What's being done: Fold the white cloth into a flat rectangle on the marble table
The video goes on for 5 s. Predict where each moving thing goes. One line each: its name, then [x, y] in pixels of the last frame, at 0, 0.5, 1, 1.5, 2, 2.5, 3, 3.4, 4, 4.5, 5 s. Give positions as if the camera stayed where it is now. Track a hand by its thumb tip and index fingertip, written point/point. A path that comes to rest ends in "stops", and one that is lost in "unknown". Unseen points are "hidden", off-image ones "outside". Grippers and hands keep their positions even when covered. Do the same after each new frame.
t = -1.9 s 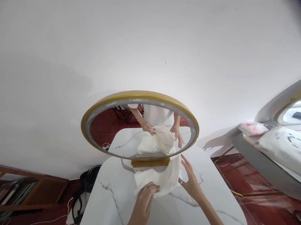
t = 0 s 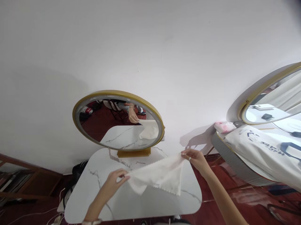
white cloth with scalloped edges: [159, 175] [174, 172] [173, 186] [171, 179] [167, 169] [168, 168] [169, 167] [168, 170] [169, 166] [171, 173] [168, 180]
left hand: [131, 175]/[128, 180] [125, 188]/[121, 190] [145, 158]/[145, 152] [157, 162]/[154, 153] [157, 150]/[157, 147] [163, 179]/[162, 168] [163, 178]/[161, 167] [160, 170]/[158, 160] [165, 171]/[165, 160] [169, 182]/[167, 168] [168, 193]/[164, 178]
right hand: [182, 155]/[182, 155] [229, 169]/[231, 168] [187, 150]/[189, 145] [164, 164]/[164, 156] [163, 147]/[164, 142] [173, 173]/[175, 163] [168, 159]/[167, 150] [173, 165]/[174, 155] [174, 161]/[175, 152] [177, 174]/[179, 161] [176, 183]/[175, 171]

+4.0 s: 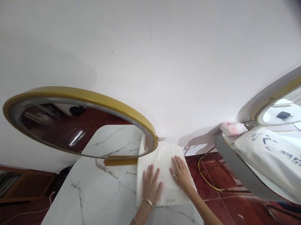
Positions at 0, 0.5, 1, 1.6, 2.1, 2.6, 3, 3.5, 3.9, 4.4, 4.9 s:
white cloth with scalloped edges: [165, 175] [167, 184] [163, 194] [143, 200] [115, 202] [124, 202] [92, 207] [83, 206] [94, 182] [78, 218] [93, 178]
left hand: [160, 181]/[160, 168] [164, 194]/[162, 178] [162, 209]/[158, 192] [135, 177]/[132, 165] [113, 181]/[118, 169] [134, 180]/[136, 168] [106, 183]/[108, 172] [92, 177]/[94, 166] [98, 159]/[100, 151] [77, 218]/[77, 199] [94, 176]/[93, 165]
right hand: [170, 169]/[172, 158] [174, 185]/[176, 171] [172, 197]/[171, 183] [150, 213]/[149, 196] [119, 211]/[118, 196] [128, 215]/[129, 198] [95, 219]/[94, 202] [94, 186]/[94, 175] [102, 162]/[108, 154] [93, 193]/[93, 180] [102, 160]/[106, 153]

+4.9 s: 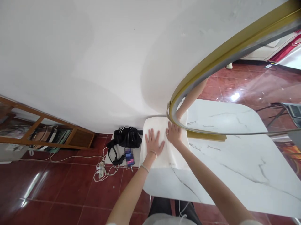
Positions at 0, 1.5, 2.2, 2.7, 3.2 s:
white cloth with scalloped edges: [162, 144] [160, 160] [211, 184] [209, 175] [293, 190]
left hand: [163, 142]/[159, 131] [150, 166]/[148, 155] [189, 165]/[187, 158] [197, 159]/[199, 158] outside
right hand: [168, 129]/[169, 122] [157, 170]/[155, 159] [211, 195]/[210, 182] [206, 188]/[202, 181] [246, 172]/[249, 158]

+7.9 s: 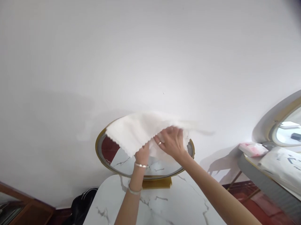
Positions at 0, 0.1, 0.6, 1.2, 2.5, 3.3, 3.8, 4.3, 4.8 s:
white cloth with scalloped edges: [150, 131] [159, 123] [188, 188] outside outside outside outside [219, 222] outside
right hand: [157, 138]/[159, 132] [166, 135]/[169, 125] [197, 205]/[201, 195] outside [242, 203]/[237, 205] outside [271, 208]/[268, 206] [274, 210]/[264, 204] outside

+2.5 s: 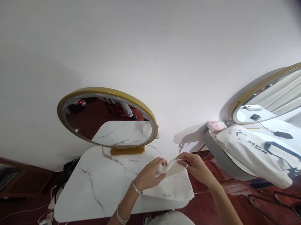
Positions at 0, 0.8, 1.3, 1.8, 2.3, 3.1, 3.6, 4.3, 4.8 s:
white cloth with scalloped edges: [173, 182] [167, 191] [159, 185] [156, 172] [159, 190] [162, 181] [160, 165] [161, 166] [163, 156]
left hand: [164, 175]/[167, 169] [156, 199]/[150, 196] [130, 174]/[132, 171] [122, 170]/[123, 173] [110, 192]/[113, 196] [146, 176]/[145, 165] [149, 158]/[145, 150] [156, 177]/[152, 165] [158, 158]/[156, 148]
right hand: [178, 161]/[176, 163] [178, 176]/[178, 177] [191, 162]/[193, 161] [193, 163]/[192, 161] [214, 186]/[214, 175] [173, 165]/[174, 157] [156, 157]/[156, 149] [166, 172]/[165, 162] [165, 153]/[166, 145]

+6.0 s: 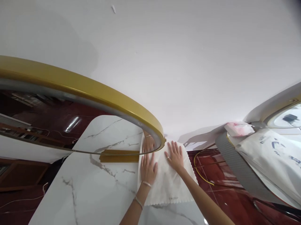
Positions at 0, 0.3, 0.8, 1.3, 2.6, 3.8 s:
white cloth with scalloped edges: [166, 174] [165, 194] [166, 170] [161, 204] [118, 200] [104, 196]
left hand: [155, 162]/[154, 152] [153, 191]/[152, 178] [159, 169]/[158, 158] [153, 219]/[150, 199] [120, 176]/[124, 165] [118, 181]/[122, 168]
right hand: [167, 152]/[168, 143] [174, 197]/[174, 181] [172, 161]/[172, 151] [168, 206]/[170, 192] [121, 215]/[123, 193] [107, 211]/[110, 191]

